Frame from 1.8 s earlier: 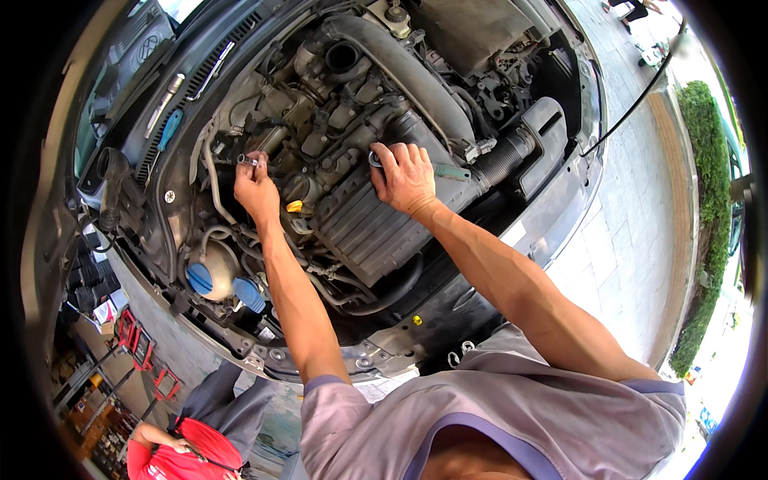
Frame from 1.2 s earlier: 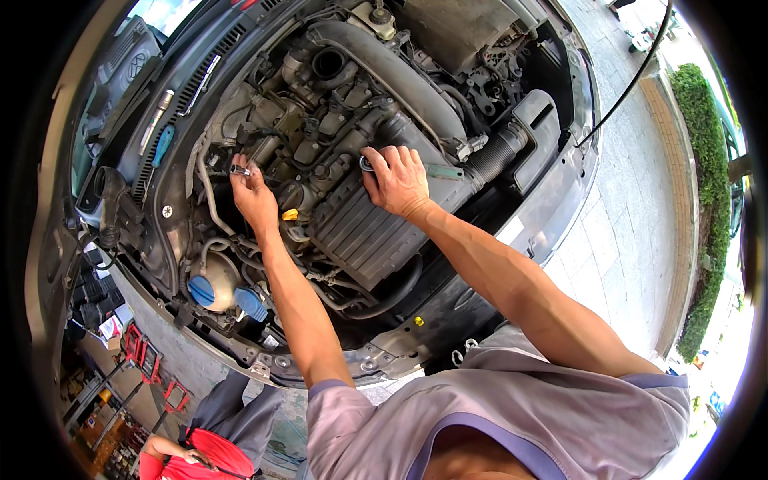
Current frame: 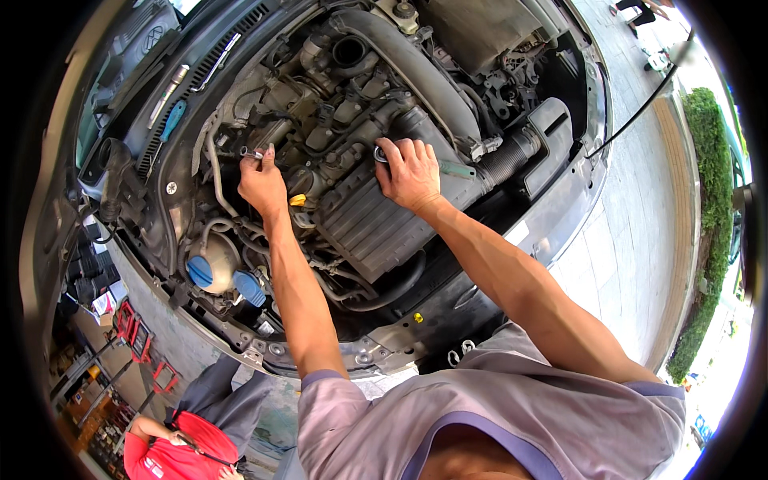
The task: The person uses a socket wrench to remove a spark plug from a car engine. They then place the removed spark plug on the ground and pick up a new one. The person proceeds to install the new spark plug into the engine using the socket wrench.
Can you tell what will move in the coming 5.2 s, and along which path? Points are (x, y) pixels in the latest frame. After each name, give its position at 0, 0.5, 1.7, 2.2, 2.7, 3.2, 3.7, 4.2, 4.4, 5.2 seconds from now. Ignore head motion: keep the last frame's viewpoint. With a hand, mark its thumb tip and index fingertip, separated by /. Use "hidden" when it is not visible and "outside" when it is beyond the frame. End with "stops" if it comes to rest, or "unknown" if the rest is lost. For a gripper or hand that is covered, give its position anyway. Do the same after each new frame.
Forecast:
left hand: (268, 149)/(262, 153) (268, 152)/(267, 150) (273, 147)/(263, 158) (276, 150)/(268, 147) (279, 145)/(271, 150) (275, 151)/(270, 151) (279, 143)/(269, 149) stops

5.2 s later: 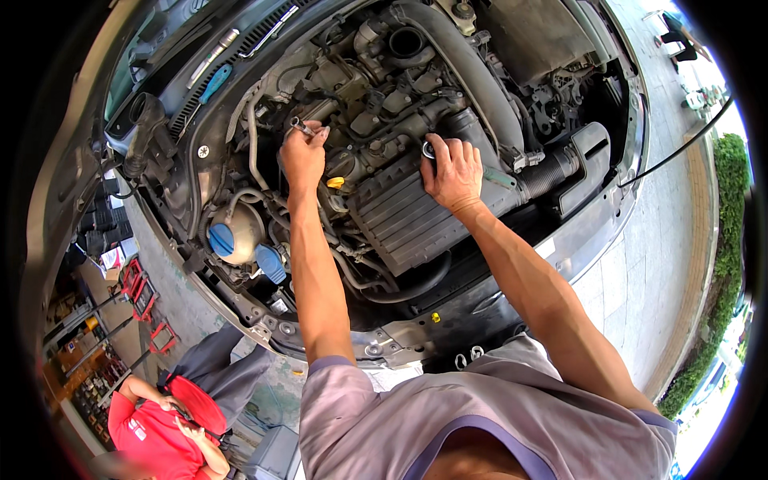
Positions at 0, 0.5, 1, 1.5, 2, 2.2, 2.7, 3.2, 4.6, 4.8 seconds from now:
long chrome spark plug socket: (304, 127) (304, 128) (276, 129) (260, 133) (248, 146) (236, 159) (260, 207) (279, 295) (378, 460) (379, 461)
green-handled ratchet wrench: (472, 168) (471, 169) (471, 168) (471, 168) (471, 167) (470, 167) (471, 164) (469, 158) outside outside
spark plug: hidden hidden hidden hidden (319, 143) (320, 134) (298, 138) (291, 230) (359, 453) (354, 454)
left hand: (325, 125)/(317, 129) (325, 133)/(319, 131) (300, 127)/(291, 133) (280, 126)/(271, 131) (247, 135)/(243, 138) (218, 155)/(217, 157) (227, 246)/(235, 234) (264, 330)/(266, 322) (380, 435)/(390, 435) (384, 435)/(402, 432)

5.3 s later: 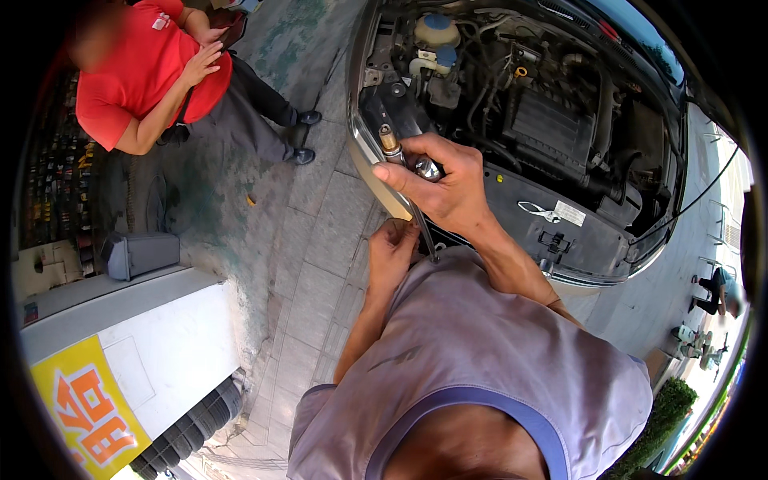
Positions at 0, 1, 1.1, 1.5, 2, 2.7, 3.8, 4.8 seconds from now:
long chrome spark plug socket: (412, 202) (392, 195) (387, 196) (344, 226) (336, 303) (327, 278) (345, 276) (352, 274)
green-handled ratchet wrench: (428, 172) (417, 155) (399, 157) (259, 255) (267, 394) (279, 271) (355, 244) (373, 253)
spark plug: (386, 136) (372, 116) (367, 118) (336, 171) (315, 270) (313, 248) (350, 228) (350, 228)
left hand: (412, 221)/(415, 228) (394, 203)/(408, 210) (389, 203)/(404, 210) (351, 227)/(366, 225) (338, 319)/(351, 317) (311, 263)/(329, 259) (338, 269)/(354, 268) (343, 269)/(362, 271)
right hand: (382, 173)/(397, 152) (362, 158)/(389, 148) (354, 161)/(385, 150) (329, 201)/(342, 184) (317, 246)/(319, 248) (321, 231)/(327, 236) (371, 227)/(377, 232) (387, 248)/(390, 248)

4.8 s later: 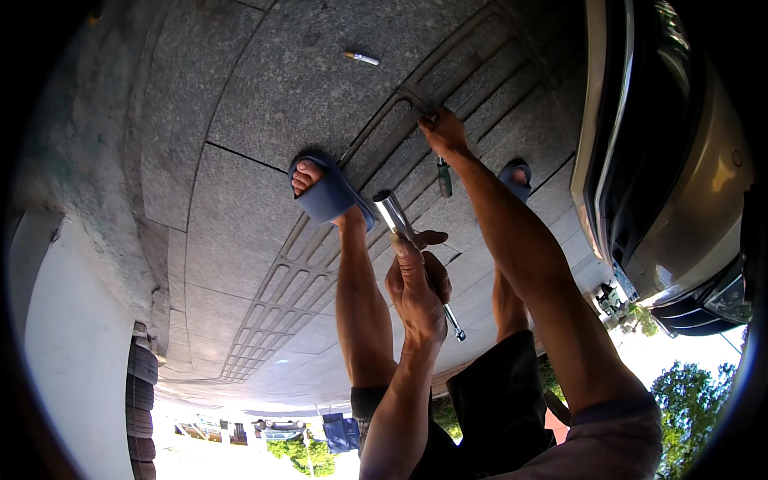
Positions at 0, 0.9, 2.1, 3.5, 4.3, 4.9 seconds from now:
long chrome spark plug socket: (419, 260) (423, 238) (422, 225) (422, 224) (394, 241) (494, 400)
green-handled ratchet wrench: (440, 160) (428, 144) (444, 148) stops
spark plug: (362, 58) (362, 58) (363, 49) (364, 45) (375, 48) (375, 48)
left hand: (392, 240)/(443, 240) (416, 236)/(449, 250) (420, 228)/(453, 248) (417, 227)/(454, 247) (357, 226)/(402, 232) (477, 435)/(484, 378)
right hand: (421, 121)/(424, 123) (416, 103)/(422, 90) (372, 65)/(382, 55) (374, 63)/(384, 56) (428, 228)/(433, 219) (548, 356)/(550, 343)

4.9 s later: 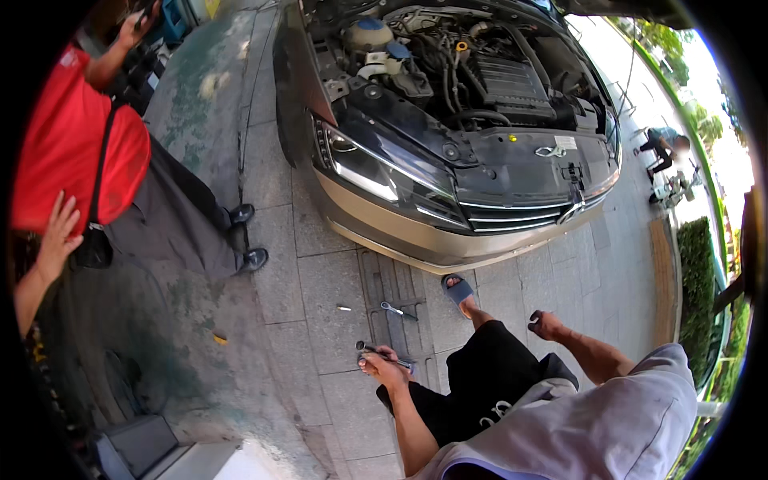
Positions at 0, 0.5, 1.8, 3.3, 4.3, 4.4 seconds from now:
long chrome spark plug socket: (384, 355) (399, 363) (529, 139) (501, 137) (509, 130) (509, 130)
left hand: (359, 355)/(381, 353) (380, 363)/(387, 386) (536, 148)/(518, 151) (496, 164)/(483, 141) (341, 133)/(315, 139) (342, 133)/(315, 139)
right hand: (529, 329)/(532, 321) (540, 325)/(527, 333) (572, 292)/(560, 298) (583, 265)/(578, 272) (521, 54)/(519, 54) (511, 46)/(509, 46)

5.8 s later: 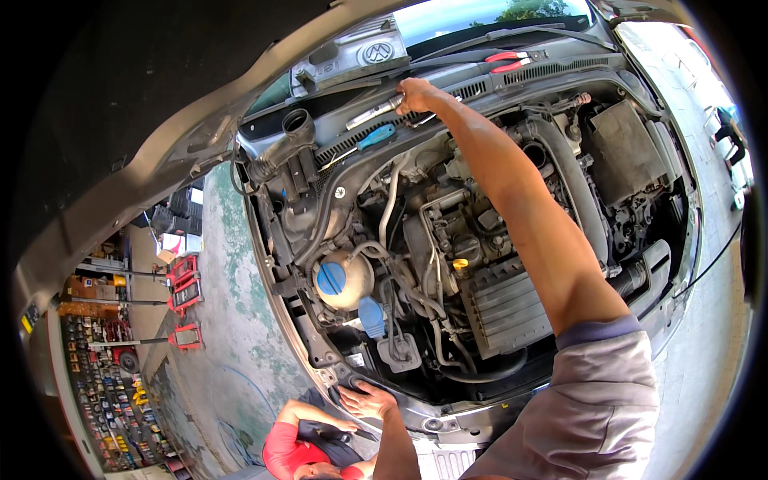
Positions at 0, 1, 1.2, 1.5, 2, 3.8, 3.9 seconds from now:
left hand: (356, 381)/(337, 389) (358, 383)/(338, 389) (357, 382)/(338, 389) (358, 385)/(338, 392) (358, 385)/(338, 391) (383, 352)/(353, 349) (381, 354)/(354, 351)
right hand: (399, 113)/(398, 92) (377, 113)/(385, 102) (378, 110)/(385, 100) (369, 96)/(388, 95) (383, 83)/(389, 89) (473, 408)/(469, 400) (470, 409)/(465, 401)

